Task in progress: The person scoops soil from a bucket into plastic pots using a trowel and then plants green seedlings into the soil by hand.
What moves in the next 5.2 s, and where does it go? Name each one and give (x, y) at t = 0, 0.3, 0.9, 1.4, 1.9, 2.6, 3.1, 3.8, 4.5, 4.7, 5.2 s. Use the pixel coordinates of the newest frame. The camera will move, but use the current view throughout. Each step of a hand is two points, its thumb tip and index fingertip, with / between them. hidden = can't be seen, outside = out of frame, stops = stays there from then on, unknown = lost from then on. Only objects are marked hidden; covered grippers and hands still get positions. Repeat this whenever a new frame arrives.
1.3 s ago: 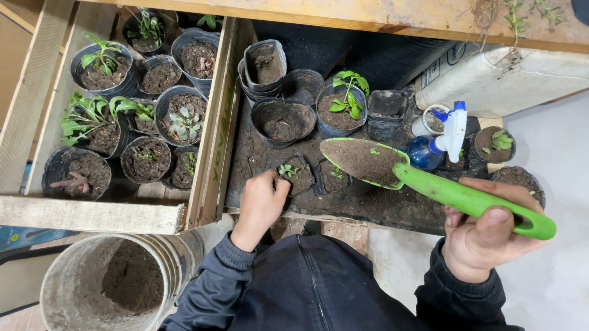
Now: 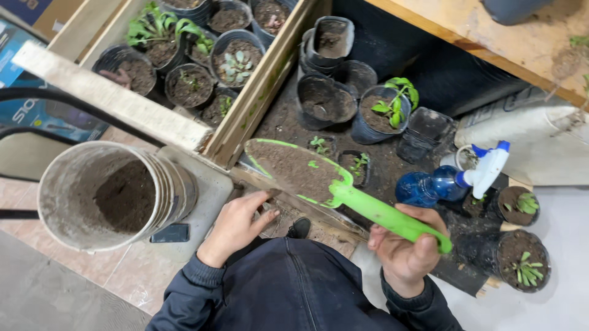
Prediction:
green garden trowel: (348, 195) (203, 201) (145, 196) (138, 204) (136, 185) (134, 184) (223, 217) (426, 183) (374, 130) (374, 128) (456, 176)
left hand: (276, 210)/(274, 195) (211, 229)/(196, 234) (85, 225)/(103, 234) (52, 240)/(87, 234) (42, 197)/(70, 185) (88, 175)/(99, 159) (85, 212)/(127, 190) (309, 155)/(291, 166) (302, 151)/(297, 160) (303, 151)/(298, 159) (297, 155)/(284, 159)
right hand: (424, 235)/(400, 209) (242, 218)/(237, 196) (148, 195)/(150, 190) (141, 199)/(144, 198) (162, 172)/(160, 173) (164, 176)/(162, 176) (269, 228)/(261, 218) (517, 196)/(472, 192) (406, 98)/(401, 128) (403, 97)/(400, 132) (543, 217)/(504, 204)

